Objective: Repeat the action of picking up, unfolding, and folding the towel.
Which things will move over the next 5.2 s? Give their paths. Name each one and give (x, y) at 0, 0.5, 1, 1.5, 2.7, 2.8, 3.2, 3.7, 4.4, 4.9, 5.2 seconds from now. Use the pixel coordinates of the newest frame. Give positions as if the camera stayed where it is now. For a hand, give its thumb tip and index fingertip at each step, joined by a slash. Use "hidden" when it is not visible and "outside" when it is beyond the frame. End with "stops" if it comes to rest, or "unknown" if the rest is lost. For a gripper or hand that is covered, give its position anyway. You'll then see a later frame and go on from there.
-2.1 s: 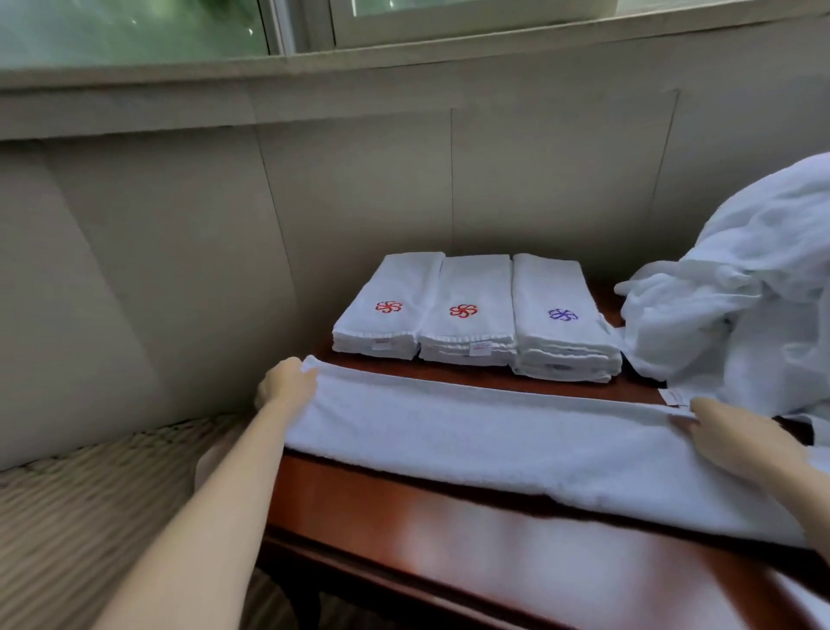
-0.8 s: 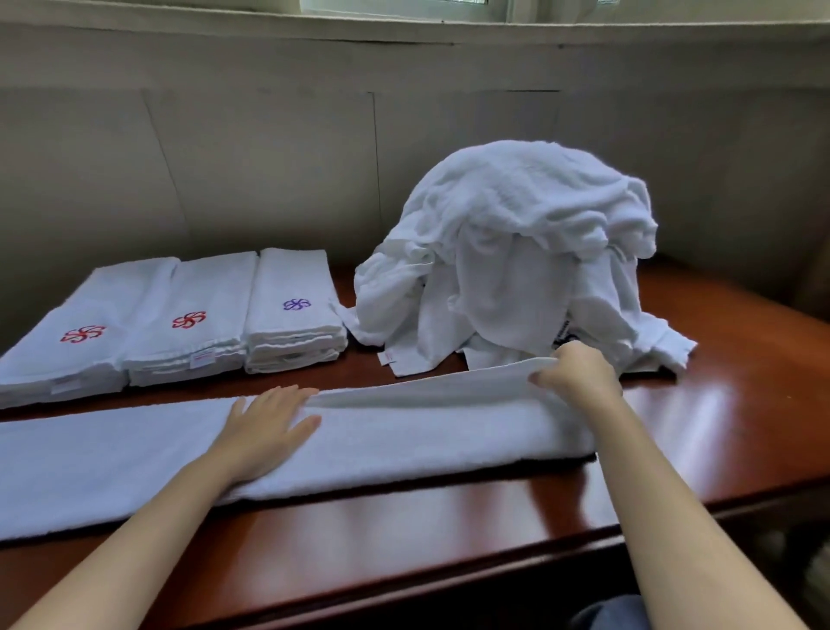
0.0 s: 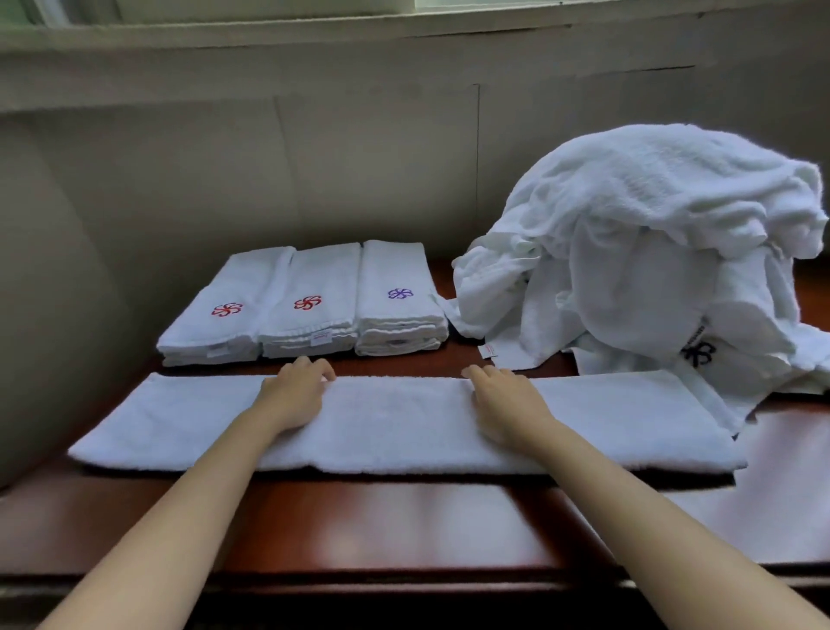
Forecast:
white towel with red flower emblem: (409, 423) (427, 418) (447, 423) (436, 421) (529, 415) (524, 413) (541, 418) (544, 416) (518, 410) (535, 404) (528, 397)
left hand: (320, 381)/(331, 377) (325, 369)/(329, 369) (297, 365)/(290, 364) (125, 421)/(110, 431) (395, 382)/(364, 376) (416, 387)/(377, 377) (445, 409)/(389, 384) (443, 397)/(413, 414) (429, 395)/(390, 400) (416, 379)/(409, 384) (423, 309)/(436, 320)
right hand: (483, 392)/(467, 370) (470, 377)/(453, 356) (349, 428)/(351, 393) (338, 437)/(342, 397) (643, 383)/(648, 360) (647, 399)/(647, 378) (697, 384)/(707, 354) (694, 402)/(704, 386) (668, 407)/(673, 391) (443, 462)/(458, 394) (486, 390)/(474, 341)

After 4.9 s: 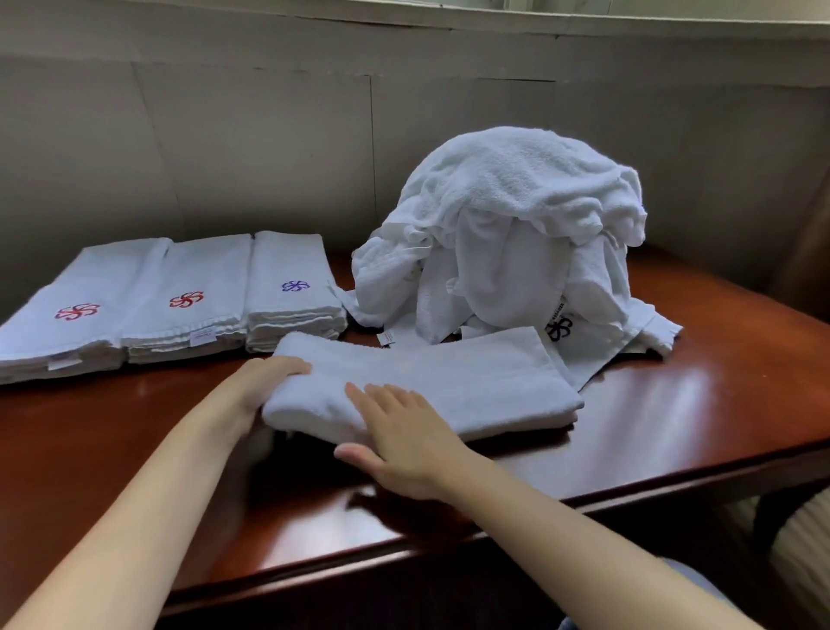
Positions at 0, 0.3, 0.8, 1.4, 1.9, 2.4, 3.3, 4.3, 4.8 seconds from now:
white towel with red flower emblem: (428, 383) (417, 375) (362, 414) (362, 431) (303, 403) (194, 248) (201, 274) stops
white towel with purple flower emblem: (519, 171) (519, 171) (519, 171) (519, 171) (519, 171) (519, 171) (519, 171) (514, 141) (528, 109)
left hand: (309, 371)/(304, 377) (307, 296)/(324, 307) (311, 410)/(314, 427) (328, 393)/(317, 351) (268, 369)/(293, 304) (143, 219)/(147, 233) (183, 295)/(178, 288) (471, 203)/(459, 168) (440, 135)/(450, 141)
right hand: (338, 449)/(354, 381) (377, 373)/(364, 326) (431, 346)/(425, 346) (425, 394)/(413, 340) (361, 342)/(348, 285) (233, 215)/(224, 198) (212, 281)/(223, 271) (551, 166)/(540, 166) (572, 169)/(563, 160)

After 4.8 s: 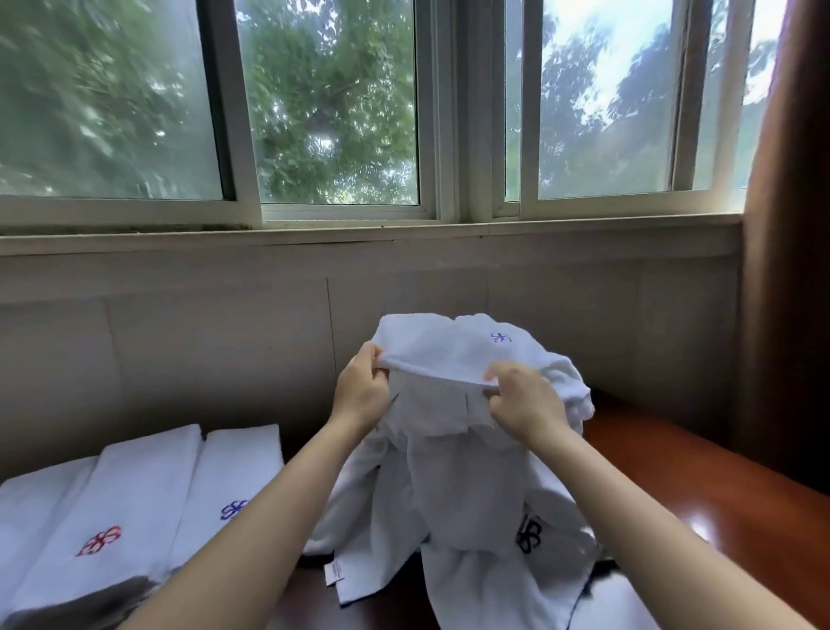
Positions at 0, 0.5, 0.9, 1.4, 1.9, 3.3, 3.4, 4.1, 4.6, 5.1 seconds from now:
white towel with purple flower emblem: (447, 344) (399, 428) outside outside outside outside outside outside outside outside
left hand: (373, 365)/(383, 370) (286, 467)/(231, 521) outside outside outside outside outside outside outside outside
right hand: (500, 386)/(491, 374) (390, 490)/(418, 527) outside (394, 620)/(378, 613) outside outside/(302, 616) outside (385, 622)/outside (428, 328)/(425, 332) (322, 519)/(338, 465)

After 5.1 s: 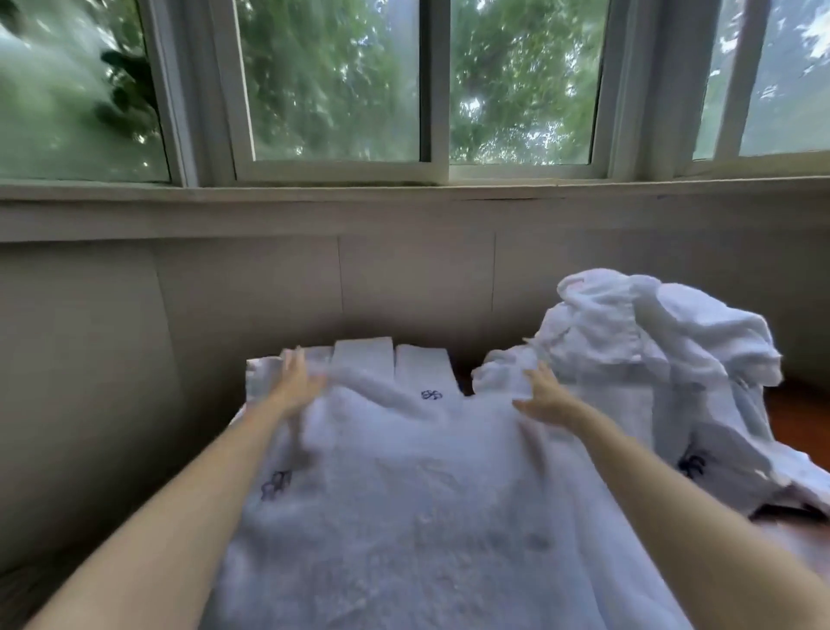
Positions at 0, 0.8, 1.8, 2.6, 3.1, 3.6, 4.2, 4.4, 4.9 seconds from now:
white towel with purple flower emblem: (428, 500) (463, 549) (406, 569) (449, 557) (450, 542) (464, 561) (466, 569) (466, 571) (449, 574)
left hand: (318, 376)/(294, 347) (243, 518)/(236, 516) (372, 482)/(351, 464) (275, 463)/(284, 450) (253, 460)/(247, 462) (245, 468)/(239, 479) (185, 538)/(183, 526) (175, 540)/(172, 513) (416, 504)/(413, 492)
right hand: (513, 403)/(522, 371) (447, 480)/(445, 468) (644, 528)/(670, 513) (529, 455)/(523, 440) (565, 424)/(557, 417) (574, 480)/(563, 467) (586, 523)/(586, 531) (594, 504)/(590, 504) (643, 497)/(642, 501)

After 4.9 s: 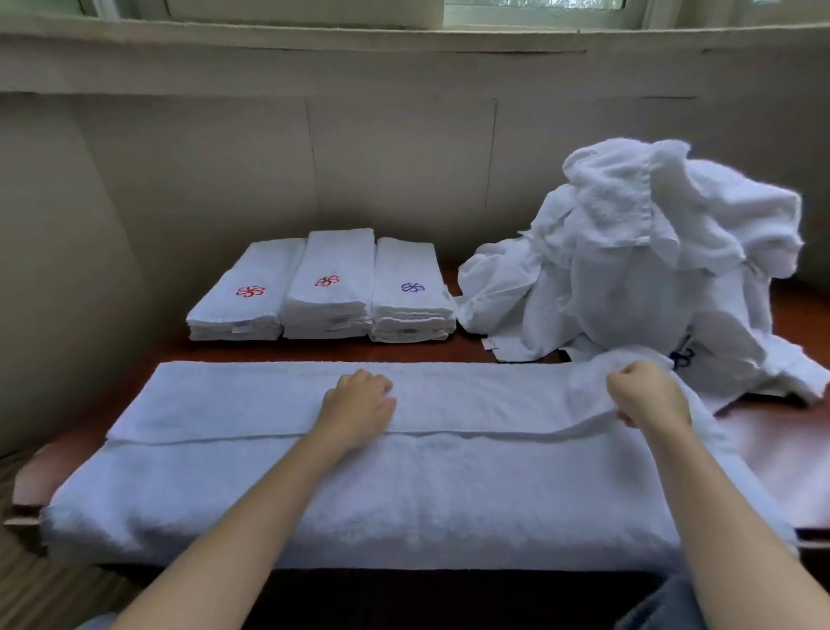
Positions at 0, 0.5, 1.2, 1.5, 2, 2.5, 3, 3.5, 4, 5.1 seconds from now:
white towel with purple flower emblem: (421, 455) (424, 442) (456, 438) (449, 435) (448, 443) (428, 452) (428, 452) (435, 411) (425, 403) (424, 414)
left hand: (389, 391)/(388, 381) (546, 368)/(539, 357) (588, 350)/(579, 349) (559, 368)/(555, 351) (574, 399)/(549, 358) (400, 434)/(396, 394) (308, 530)/(327, 496) (123, 391)/(140, 392) (167, 350)/(157, 372) (474, 382)/(470, 367)
right hand: (627, 384)/(625, 389) (670, 374)/(670, 378) (650, 360)/(665, 375) (673, 383)/(666, 370) (686, 378)/(684, 357) (507, 402)/(502, 394) (439, 539)/(394, 491) (479, 376)/(471, 374) (459, 350)/(471, 367) (676, 392)/(643, 385)

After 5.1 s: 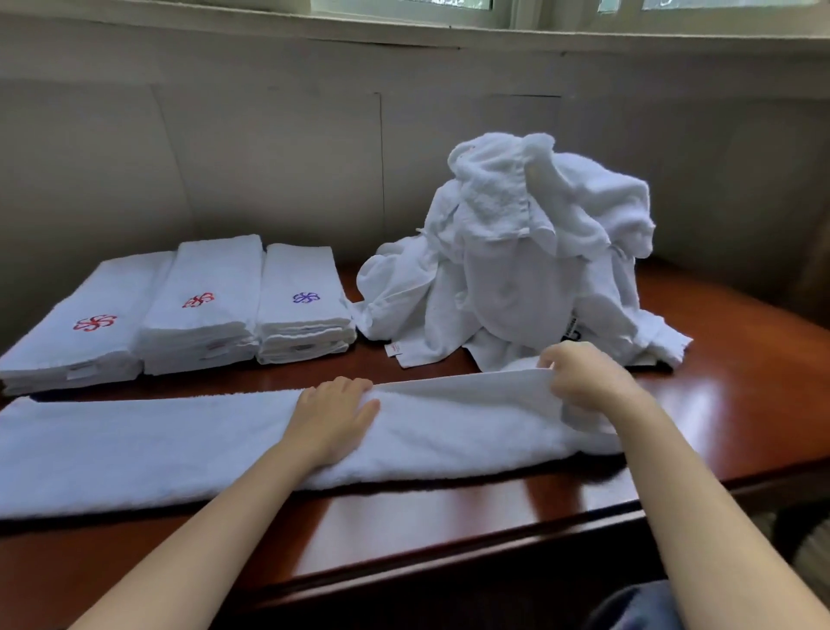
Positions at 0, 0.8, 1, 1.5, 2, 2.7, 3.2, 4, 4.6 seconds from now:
white towel with purple flower emblem: (324, 439) (308, 443) (313, 445) (307, 450) (313, 448) (352, 445) (365, 446) (457, 427) (477, 433)
left hand: (374, 396)/(371, 379) (353, 401)/(341, 376) (353, 404)/(344, 379) (352, 407)/(343, 381) (339, 401)/(342, 399) outside (145, 369)/(129, 358) (321, 394)/(300, 378) (373, 402)/(318, 392)
right hand: (566, 378)/(537, 374) (566, 368)/(581, 385) (581, 380)/(591, 394) (561, 387)/(559, 386) (495, 366)/(496, 360) (216, 466)/(222, 423) (295, 347)/(279, 370) (545, 364)/(550, 369) (601, 379)/(595, 388)

